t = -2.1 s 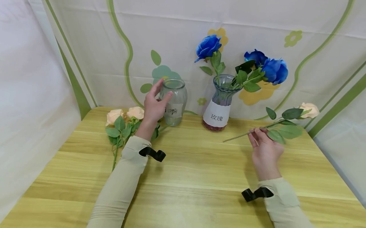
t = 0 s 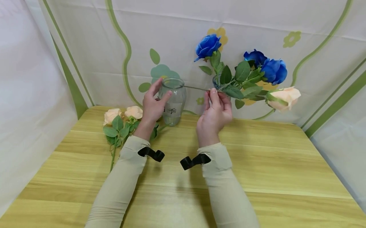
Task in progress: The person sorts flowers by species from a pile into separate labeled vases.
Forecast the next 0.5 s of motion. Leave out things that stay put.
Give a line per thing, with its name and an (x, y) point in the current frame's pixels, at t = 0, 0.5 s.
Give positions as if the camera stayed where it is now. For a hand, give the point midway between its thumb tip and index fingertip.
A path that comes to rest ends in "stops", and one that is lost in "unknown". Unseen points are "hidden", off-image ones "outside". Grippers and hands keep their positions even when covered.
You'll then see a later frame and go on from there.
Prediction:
peach artificial rose: (246, 94) (232, 78)
right hand: (216, 89) (201, 79)

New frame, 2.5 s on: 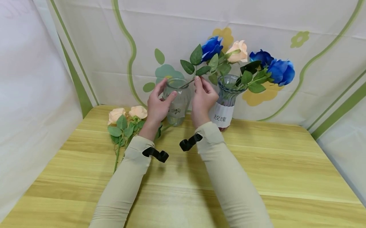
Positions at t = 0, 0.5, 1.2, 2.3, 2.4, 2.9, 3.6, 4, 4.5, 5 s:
peach artificial rose: (213, 67) (200, 67) (186, 78) stops
peach artificial rose: (159, 132) (159, 132) (159, 132) (159, 132) (159, 132) (159, 132) (158, 135) (152, 116) (135, 89) (123, 66)
left hand: (170, 83) (170, 83) (171, 83) (143, 92) (141, 99) (148, 138) (152, 147) (150, 131) (142, 101) (138, 77)
right hand: (198, 74) (188, 78) (189, 100) (185, 109) stops

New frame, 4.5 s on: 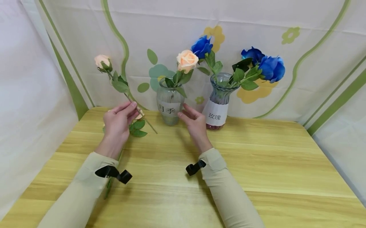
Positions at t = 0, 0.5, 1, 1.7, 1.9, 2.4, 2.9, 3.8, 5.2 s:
peach artificial rose: (123, 90) (111, 67) (100, 58) (120, 49) (130, 50) (143, 52) (149, 56) (162, 69) (162, 69)
left hand: (135, 102) (130, 77) (125, 64) (141, 64) (150, 68) (156, 69) (158, 70) (150, 84) (114, 138)

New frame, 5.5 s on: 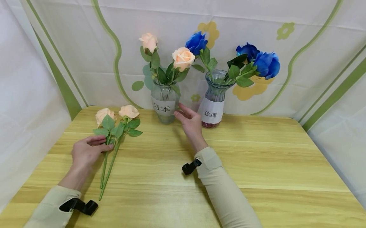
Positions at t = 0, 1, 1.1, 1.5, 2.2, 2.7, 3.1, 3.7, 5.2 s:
peach artificial rose: (108, 138) (109, 124) (109, 118) (117, 98) (114, 70) (108, 63) (106, 57) (133, 53) (145, 62)
left hand: (108, 142) (109, 123) (110, 119) (119, 101) (122, 73) (118, 63) (119, 60) (144, 62) (150, 67)

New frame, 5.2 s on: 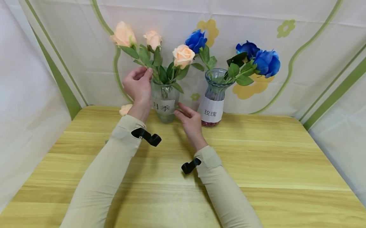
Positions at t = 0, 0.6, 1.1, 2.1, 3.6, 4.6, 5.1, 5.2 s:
peach artificial rose: (143, 60) (150, 66) (155, 73) stops
peach artificial rose: (124, 112) (124, 112) (124, 112) (124, 112) (120, 135) (120, 120) (122, 112) (121, 110)
left hand: (148, 66) (153, 73) (142, 87) (118, 122) (116, 139) (118, 123) (121, 115) (122, 113)

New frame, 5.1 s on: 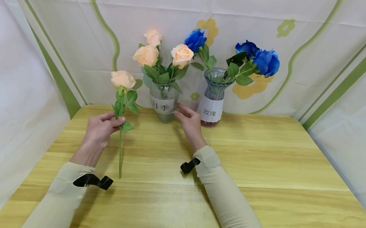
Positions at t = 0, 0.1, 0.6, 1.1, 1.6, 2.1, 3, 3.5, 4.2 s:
peach artificial rose: (121, 112) (120, 110) (114, 96) (111, 87) (113, 88) (117, 88) (118, 79) (115, 78) (101, 58)
left hand: (121, 115) (121, 113) (115, 97) (109, 81) (106, 80) (105, 80) (119, 77) (122, 77) (114, 62)

